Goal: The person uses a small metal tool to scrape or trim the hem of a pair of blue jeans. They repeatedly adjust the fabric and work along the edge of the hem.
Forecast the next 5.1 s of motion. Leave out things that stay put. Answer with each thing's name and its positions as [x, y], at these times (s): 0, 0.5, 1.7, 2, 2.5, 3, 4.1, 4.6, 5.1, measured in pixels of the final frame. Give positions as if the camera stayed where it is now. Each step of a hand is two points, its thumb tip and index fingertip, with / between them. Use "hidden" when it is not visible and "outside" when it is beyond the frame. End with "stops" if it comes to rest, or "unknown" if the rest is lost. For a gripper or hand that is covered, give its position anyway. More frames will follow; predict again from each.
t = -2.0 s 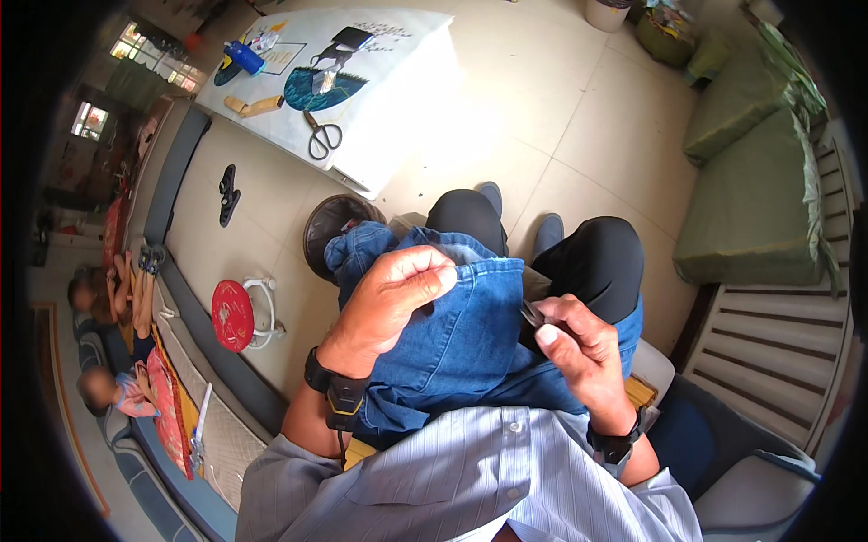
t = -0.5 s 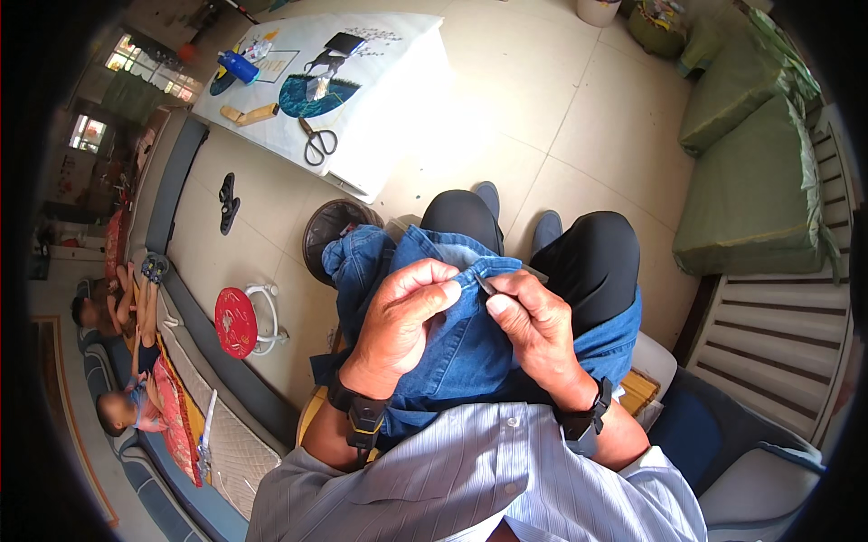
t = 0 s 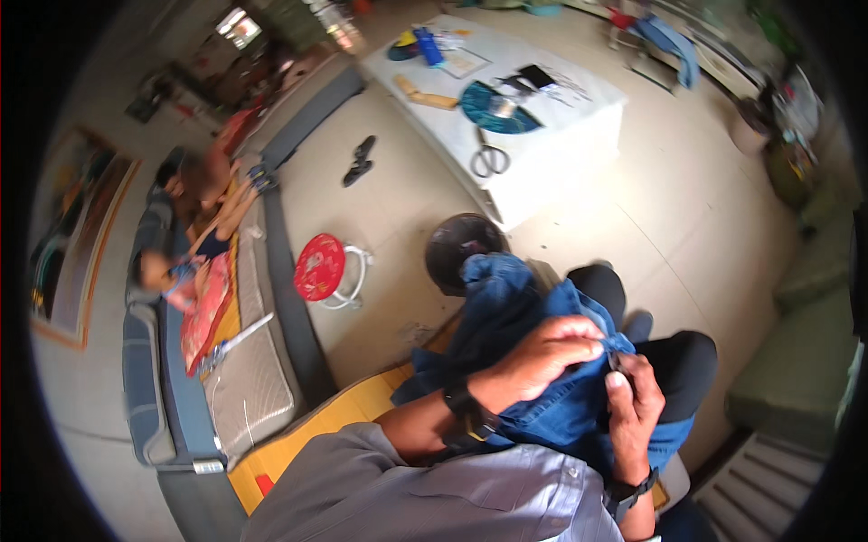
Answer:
blue jeans: [542, 400] [517, 336] [565, 401] stops
small metal thread snips: [614, 363] [609, 359] [606, 372] [603, 367] [600, 362] [599, 362] [602, 364] [601, 363] [645, 351]
left hand: [596, 349]/[600, 350] [594, 356]/[600, 354] [582, 365]/[589, 355] [582, 362]/[589, 350] [580, 355]/[586, 346] stops
right hand: [612, 377]/[614, 366] [612, 370]/[609, 363] [603, 386]/[614, 368] [600, 383]/[611, 366] [598, 378]/[607, 363] [597, 375]/[601, 363] [597, 378]/[605, 366] [597, 377]/[603, 365] [643, 364]/[644, 349]

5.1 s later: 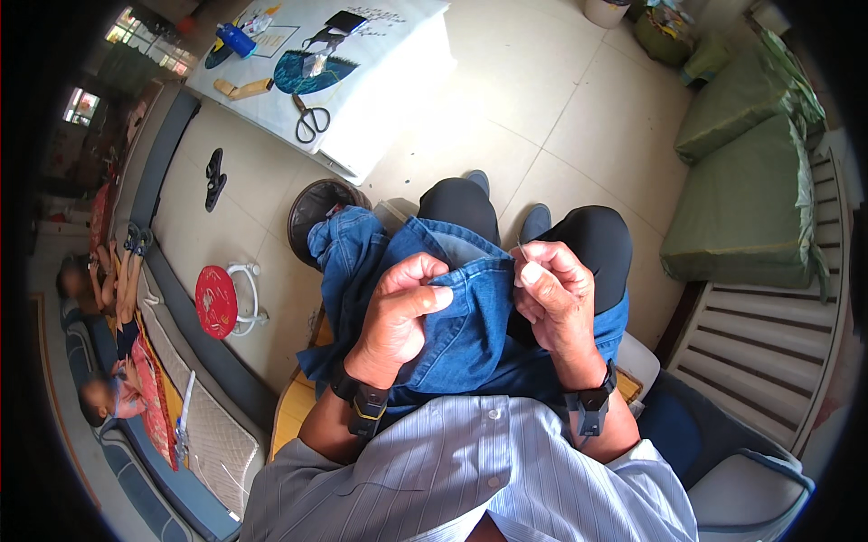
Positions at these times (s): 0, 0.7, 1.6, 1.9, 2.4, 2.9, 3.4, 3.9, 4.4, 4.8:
blue jeans: [454, 341] [459, 341] [461, 339] [463, 340] [439, 340] [426, 336] [409, 327] [419, 326] [433, 332] [408, 337]
small metal thread snips: [523, 257] [500, 269] [509, 248] [528, 241] [545, 255] [565, 260] [589, 258] [564, 251] [534, 254] [530, 252]
left hand: [444, 289]/[445, 275] [456, 293]/[457, 277] [464, 289]/[462, 288] [464, 294]/[463, 289] [423, 294]/[435, 270] [366, 274]/[377, 250] [340, 267]/[356, 238] [402, 256]/[419, 211] [404, 264]/[404, 257] [302, 257]/[301, 250]
right hand: [526, 273]/[522, 254] [488, 281]/[487, 255] [495, 276]/[493, 248] [508, 259]/[506, 241] [532, 277]/[527, 260] [551, 278]/[544, 260] [574, 277]/[569, 255] [547, 278]/[542, 252] [522, 280]/[511, 262] [522, 275]/[510, 260]

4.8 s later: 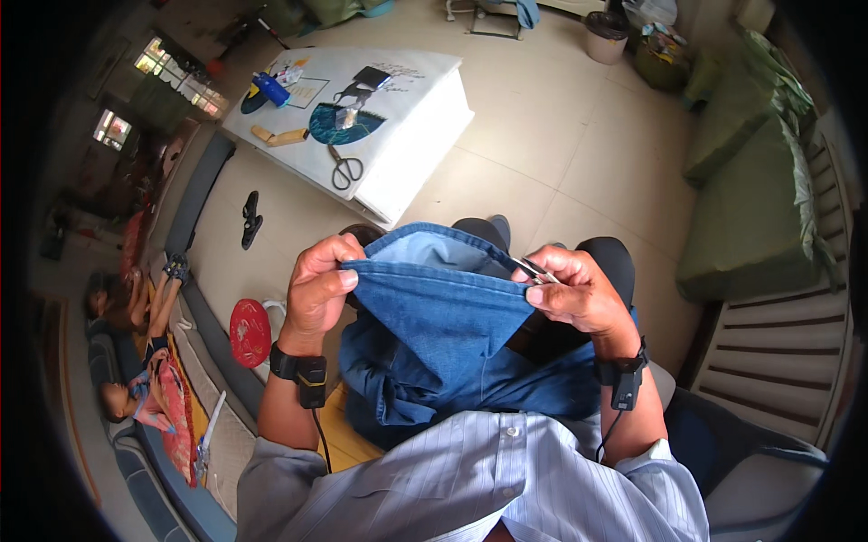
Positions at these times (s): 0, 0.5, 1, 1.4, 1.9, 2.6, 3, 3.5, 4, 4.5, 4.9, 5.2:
blue jeans: [437, 346] [430, 343] [434, 340] [446, 331] [460, 316] [502, 335] [504, 336] [505, 337] [490, 338] [485, 345] [482, 337] [486, 313]
small metal thread snips: [537, 274] [552, 273] [528, 261] [545, 224] [585, 175] [607, 196] [629, 205] [574, 267] [580, 286] [626, 293] [604, 345] [547, 386]
left hand: [351, 277]/[349, 273] [348, 281]/[347, 270] [335, 260]/[337, 252] [420, 324]/[386, 276] [415, 395]/[424, 369] [514, 286]/[526, 252] [505, 294]/[486, 289] [493, 303]/[473, 298] [453, 310]/[457, 289] [447, 300]/[450, 281] [447, 299]/[438, 282] [508, 355]/[500, 359]
right hand: [531, 294]/[521, 282] [542, 299]/[534, 279] [515, 288]/[511, 267] [525, 244]/[530, 231] [563, 191]/[565, 179] [593, 213]/[588, 202] [612, 215]/[614, 207] [578, 287]/[575, 259] [559, 302]/[565, 307] [614, 310]/[610, 315] [581, 362]/[592, 366] [524, 395]/[523, 395]

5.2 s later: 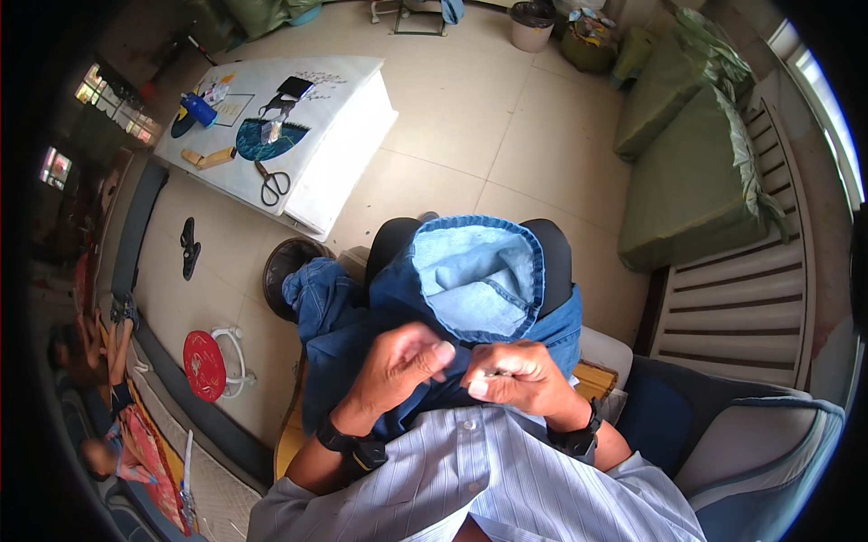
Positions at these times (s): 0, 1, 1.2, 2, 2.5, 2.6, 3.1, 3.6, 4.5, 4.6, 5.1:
blue jeans: [420, 312] [409, 291] [408, 291] [411, 296] [411, 297] [412, 297] [414, 297] [453, 293] [406, 330] [405, 330] [414, 325]
small metal thread snips: [494, 375] [470, 402] [467, 401] [464, 340] [463, 342] [462, 343] [459, 346] [512, 363] [534, 268] [534, 266] [515, 305]
left hand: [449, 351]/[443, 355] [438, 317]/[447, 310] [443, 327]/[444, 307] [445, 344]/[445, 312] [443, 343]/[444, 312] [443, 344]/[444, 313] [441, 348]/[441, 317] [441, 350]/[447, 311] [222, 226]/[219, 212] [220, 223]/[216, 212] [309, 228]/[306, 204]
right hand: [472, 388]/[472, 388] [462, 414]/[461, 406] [460, 411]/[459, 402] [476, 344]/[459, 358] [477, 344]/[459, 357] [476, 345]/[458, 354] [471, 345]/[458, 353] [508, 378]/[510, 363] [520, 274]/[526, 286] [520, 273]/[526, 285] [496, 314]/[498, 307]

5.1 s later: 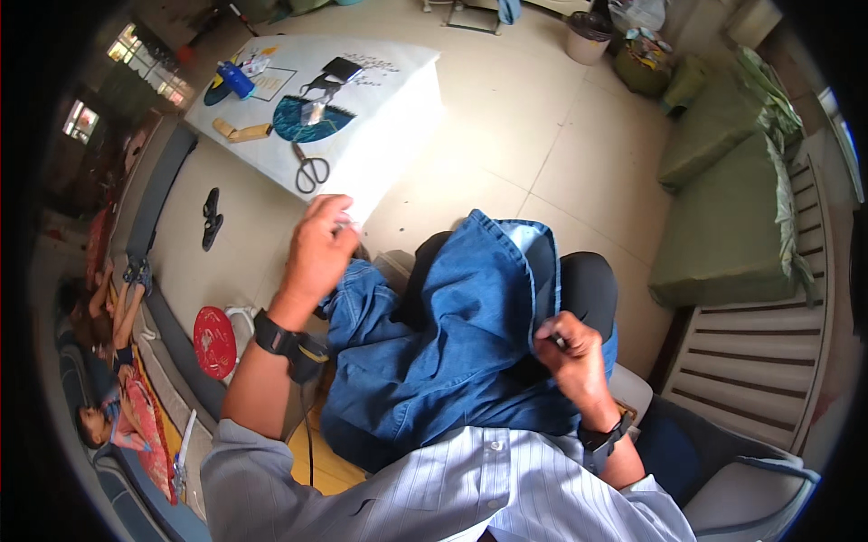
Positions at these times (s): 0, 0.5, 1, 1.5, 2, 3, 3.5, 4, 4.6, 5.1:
blue jeans: [454, 350] [470, 351] [473, 354] [445, 362] [434, 367] [429, 366] [423, 372] [427, 364] [434, 372] [420, 343]
small metal thread snips: [557, 340] [563, 362] [581, 349] [534, 387] [525, 396] [500, 412] [528, 398] [546, 391] [560, 372] [561, 373]
left hand: [350, 230]/[350, 203] [493, 280]/[468, 281] [457, 296]/[436, 299] [419, 282]/[389, 281] [383, 266]/[370, 261] [382, 275]/[380, 254] [372, 282]/[379, 258] [400, 280]/[403, 267] [411, 299]/[393, 265] [485, 391]/[497, 373]
right hand: [536, 346]/[540, 340] [543, 371]/[546, 353] [557, 356]/[562, 344] [510, 395]/[514, 380] [503, 404]/[504, 387] [499, 419]/[482, 405] [508, 404]/[507, 389] [526, 394]/[530, 380] [539, 381]/[544, 371] [539, 377]/[544, 363]

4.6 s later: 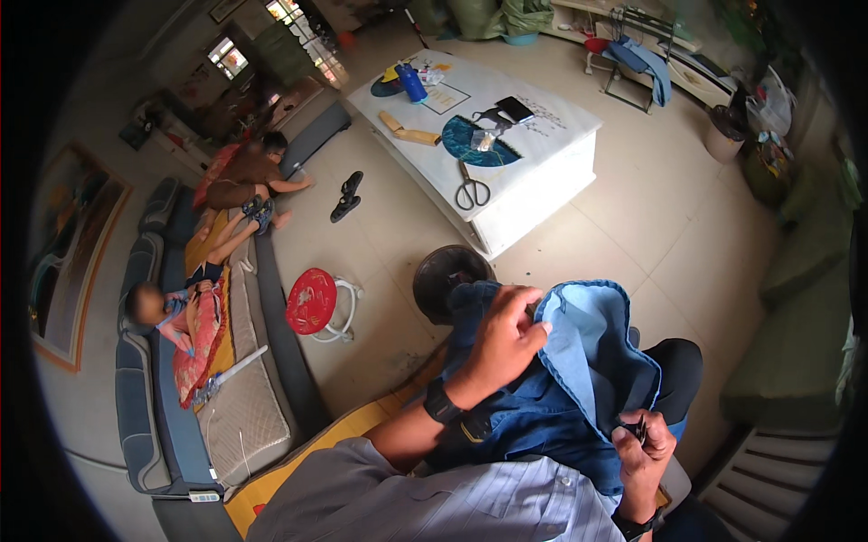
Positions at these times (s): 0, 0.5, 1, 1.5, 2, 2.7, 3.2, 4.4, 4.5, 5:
blue jeans: [542, 393] [541, 364] [571, 375] [574, 381] [570, 379] [573, 366] stops
small metal thread snips: [637, 431] [638, 431] [678, 399] [681, 389] [662, 406] [647, 418] [640, 420] [620, 436] stops
left hand: [544, 328]/[540, 295] [574, 425]/[590, 413] [568, 437]/[588, 435] [574, 441]/[587, 437] [591, 431]/[597, 420] [598, 427]/[609, 412] [599, 413]/[599, 413] [605, 416]/[599, 422] [605, 417]/[600, 423] [603, 424]/[599, 430]
right hand: [617, 433]/[625, 426] [620, 429]/[628, 418] [659, 394]/[673, 381] [658, 393]/[670, 396] [638, 414]/[649, 415] [615, 423]/[628, 421] [607, 427]/[620, 421] [630, 438]/[612, 441] [633, 435]/[614, 440] [633, 431]/[615, 436]

